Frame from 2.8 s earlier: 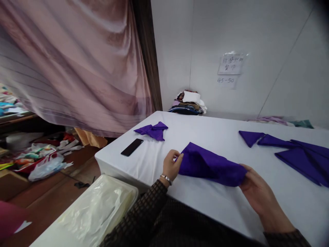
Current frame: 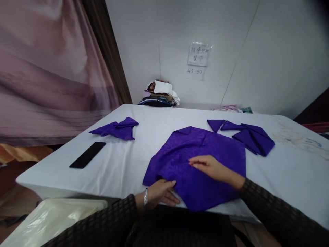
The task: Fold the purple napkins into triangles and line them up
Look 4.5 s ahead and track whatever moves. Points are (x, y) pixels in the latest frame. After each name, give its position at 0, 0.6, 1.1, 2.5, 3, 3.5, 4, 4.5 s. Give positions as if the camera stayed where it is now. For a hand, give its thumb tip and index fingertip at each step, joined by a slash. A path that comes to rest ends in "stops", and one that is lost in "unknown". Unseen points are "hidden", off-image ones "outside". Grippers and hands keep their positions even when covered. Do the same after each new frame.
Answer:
purple napkin: (198, 165) (198, 164) (179, 156) (204, 160) (201, 164) (201, 167) (214, 162) (213, 163)
left hand: (179, 181)/(179, 192) (173, 140)/(168, 138) (152, 134)/(148, 135) (194, 178)/(197, 173) (160, 161)/(163, 147) (145, 143)/(148, 141) (195, 120)/(194, 109) (178, 131)/(176, 128)
right hand: (195, 165)/(189, 161) (237, 167)/(238, 161) (212, 138)/(211, 133) (191, 209)/(197, 174) (196, 201)/(187, 190) (204, 207)/(193, 198) (253, 175)/(250, 170) (251, 181)/(252, 171)

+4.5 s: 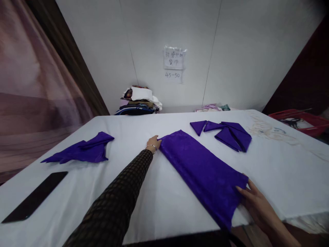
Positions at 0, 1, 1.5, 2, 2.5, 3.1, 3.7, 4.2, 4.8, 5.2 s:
purple napkin: (200, 169) (169, 175) (161, 172) (166, 169) (172, 170) (173, 171) (166, 175) stops
left hand: (161, 140)/(159, 137) (126, 169)/(126, 169) (129, 157)/(128, 157) (132, 151)/(132, 154) (133, 149)/(131, 148) (136, 149)/(134, 151) (161, 183)/(163, 169) (164, 180)/(161, 167) (205, 188)/(199, 171) (138, 179)/(132, 169)
right hand: (237, 186)/(237, 172) (203, 157)/(202, 147) (199, 179)/(190, 174) (205, 158)/(203, 154) (204, 150)/(205, 152) (206, 151)/(209, 155) (150, 206)/(153, 179) (207, 196)/(208, 177) (215, 199)/(215, 179) (218, 202)/(215, 184)

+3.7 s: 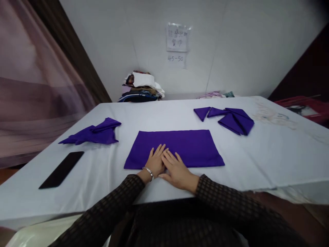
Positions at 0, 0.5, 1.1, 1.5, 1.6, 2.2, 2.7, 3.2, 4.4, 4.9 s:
left hand: (167, 161)/(169, 150) (170, 159)/(167, 149) (207, 165)/(202, 152) (146, 158)/(140, 150) (138, 159)/(131, 151) (136, 159)/(130, 151) (135, 160)/(130, 152) (157, 139)/(153, 133) (147, 139)/(140, 134) (154, 143)/(149, 136)
right hand: (160, 178)/(161, 158) (209, 171)/(211, 157) (216, 174)/(216, 159) (218, 176)/(216, 163) (219, 176)/(216, 166) (142, 183)/(146, 161) (215, 173)/(215, 159) (164, 150)/(167, 139) (203, 136)/(206, 130) (167, 139)/(172, 131)

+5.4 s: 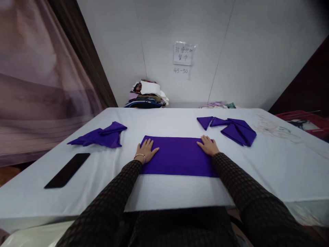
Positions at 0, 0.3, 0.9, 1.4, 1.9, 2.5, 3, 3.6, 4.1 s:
right hand: (197, 142)/(200, 137) (184, 157)/(187, 146) (215, 171)/(217, 159) (218, 173)/(215, 164) (211, 168)/(210, 158) (150, 152)/(151, 144) (162, 147)/(164, 139) (212, 147)/(212, 142) (227, 177)/(216, 172)

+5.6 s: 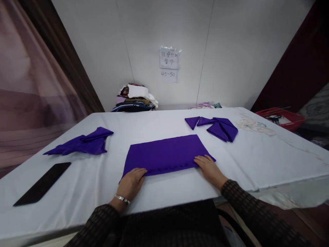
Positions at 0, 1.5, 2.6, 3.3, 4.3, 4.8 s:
left hand: (141, 176)/(147, 172) (159, 174)/(157, 161) (147, 150)/(141, 146) (134, 149)/(129, 145) (150, 175)/(146, 162) (161, 182)/(157, 165)
right hand: (203, 167)/(193, 161) (208, 168)/(209, 156) (191, 140)/(193, 135) (193, 142)/(194, 137) (205, 173)/(200, 166) (178, 178)/(177, 163)

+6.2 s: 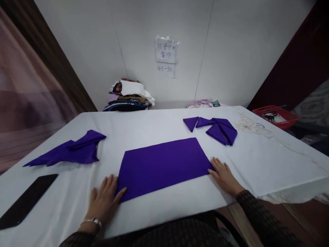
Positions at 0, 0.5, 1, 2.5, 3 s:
left hand: (122, 190)/(122, 178) (147, 156)/(141, 149) (147, 157)/(141, 149) (152, 178)/(149, 164) (131, 185)/(128, 174)
right hand: (208, 170)/(208, 159) (165, 153)/(166, 144) (178, 150)/(180, 141) (172, 171)/(172, 157) (198, 165)/(198, 155)

